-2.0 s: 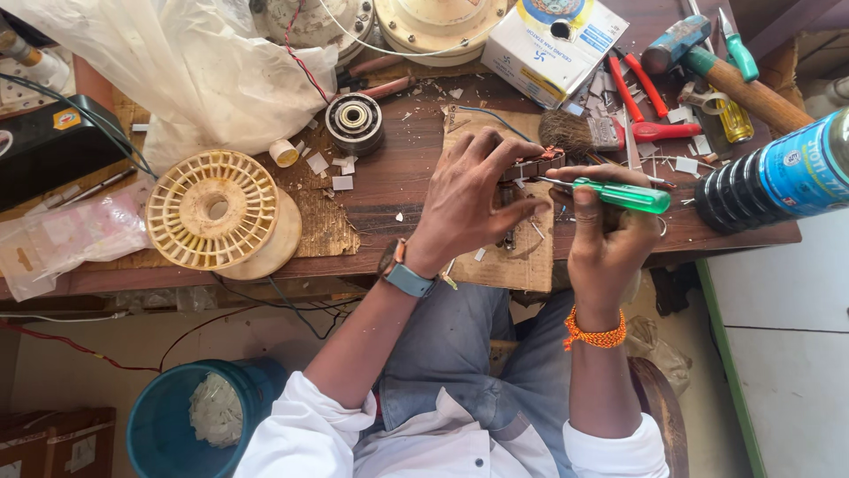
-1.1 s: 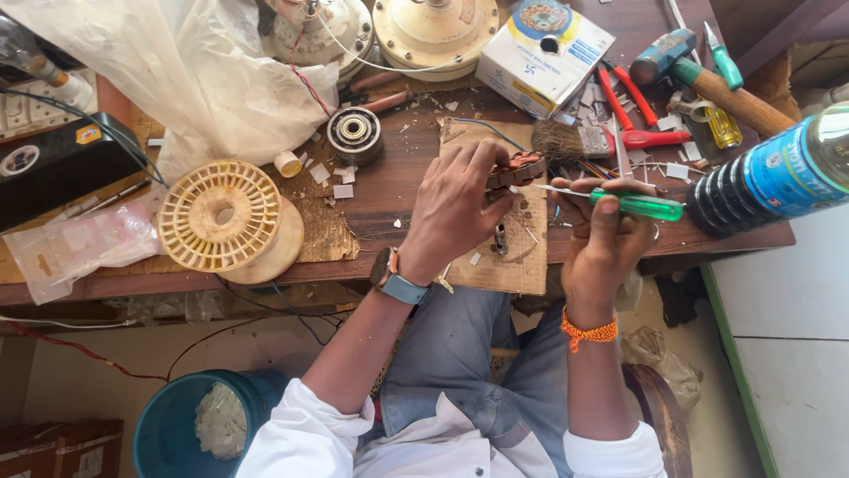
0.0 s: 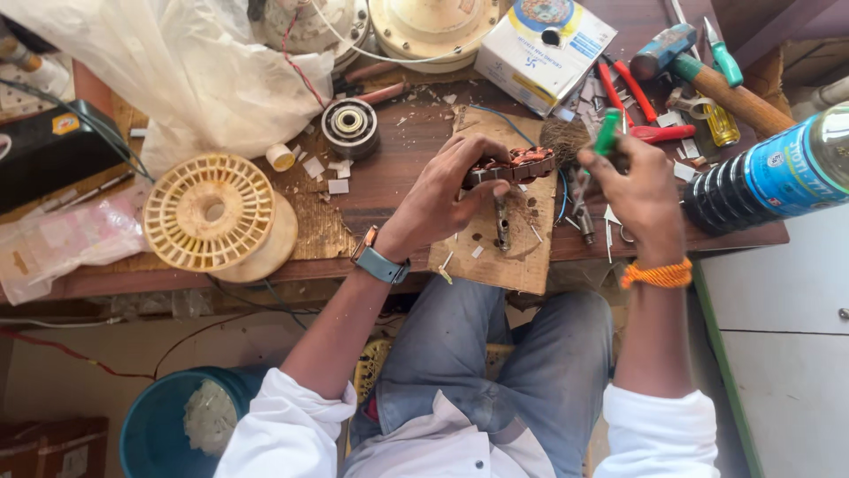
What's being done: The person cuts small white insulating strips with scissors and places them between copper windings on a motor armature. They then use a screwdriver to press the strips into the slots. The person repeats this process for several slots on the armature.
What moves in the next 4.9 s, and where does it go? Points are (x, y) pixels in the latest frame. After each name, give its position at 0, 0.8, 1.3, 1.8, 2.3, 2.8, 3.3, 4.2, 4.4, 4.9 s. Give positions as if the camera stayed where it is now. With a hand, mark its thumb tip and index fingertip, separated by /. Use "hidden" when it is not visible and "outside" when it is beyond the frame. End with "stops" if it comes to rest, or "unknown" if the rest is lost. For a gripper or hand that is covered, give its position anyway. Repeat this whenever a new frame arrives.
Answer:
green-handled screwdriver: (601, 143) (526, 133) stops
steel scissors: (629, 135) (629, 135) (629, 135) (629, 135) (645, 194) (695, 263) (537, 334) (613, 288) (641, 273) (641, 315)
small white insulating paper piece: hidden hidden hidden (349, 213) (377, 220) (417, 245) (517, 293) (508, 280) (520, 304) (513, 296)
left hand: (505, 187)/(502, 155) (510, 195)/(501, 162) (348, 191)/(333, 171) (352, 214)/(336, 224) (379, 229)/(380, 210) (414, 248)/(413, 230) (515, 286)/(512, 279) (511, 275)/(521, 269) (519, 309)/(536, 269) (533, 332)/(532, 309)
right hand: (592, 150)/(596, 144) (515, 199)/(510, 143) (624, 203)/(628, 192) (646, 256)/(649, 248) (638, 258)/(660, 234) (635, 300)/(651, 266) (520, 431)/(489, 372) (578, 380)/(552, 339) (575, 343)/(565, 301) (537, 339)/(549, 323)

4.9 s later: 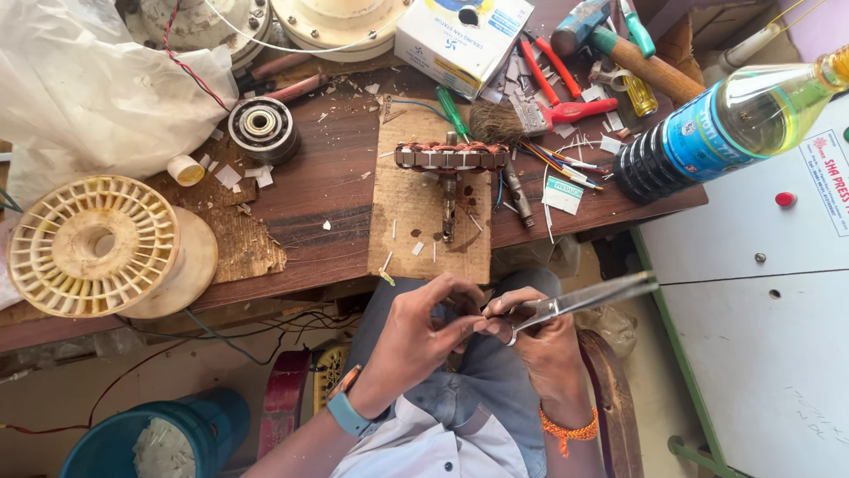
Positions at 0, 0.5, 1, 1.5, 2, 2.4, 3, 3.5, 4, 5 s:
steel scissors: (570, 303) (577, 300) (469, 311) (454, 324) (451, 323) (453, 318) (447, 319) (445, 325) (447, 330) (611, 149)
small white insulating paper piece: (458, 288) (450, 281) (443, 273) (433, 277) (431, 277) (428, 271) (416, 246) (415, 266) (416, 267) (377, 285)
left hand: (482, 322)/(479, 298) (480, 325)/(490, 309) (436, 273)/(435, 260) (429, 270)/(428, 264) (426, 269)/(424, 260) (420, 260)/(423, 253) (403, 253)/(400, 230) (407, 264)/(409, 254) (408, 267)/(409, 259) (373, 286)/(371, 281)
right hand: (488, 326)/(499, 308) (481, 305)/(494, 290) (464, 368)/(437, 316) (463, 413)/(430, 358) (461, 412)/(432, 359) (460, 397)/(443, 363) (445, 415)/(424, 349) (450, 415)/(428, 368) (454, 429)/(431, 378) (576, 216)/(589, 175)

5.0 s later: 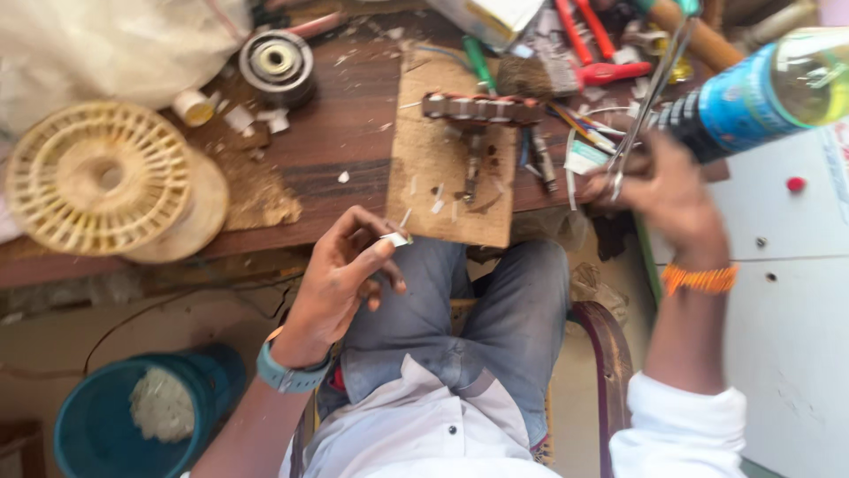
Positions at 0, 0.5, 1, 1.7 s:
steel scissors: (643, 113) (577, 97) (570, 82) (570, 82)
small white insulating paper piece: (394, 240) (423, 240) (455, 247) (476, 259)
left hand: (390, 240)/(387, 236) (418, 243)/(414, 237) (443, 252)/(443, 246) (469, 264)/(468, 261)
right hand: (596, 184)/(612, 142) (591, 144)/(596, 136) (511, 230)/(502, 208) (483, 267)/(491, 259)

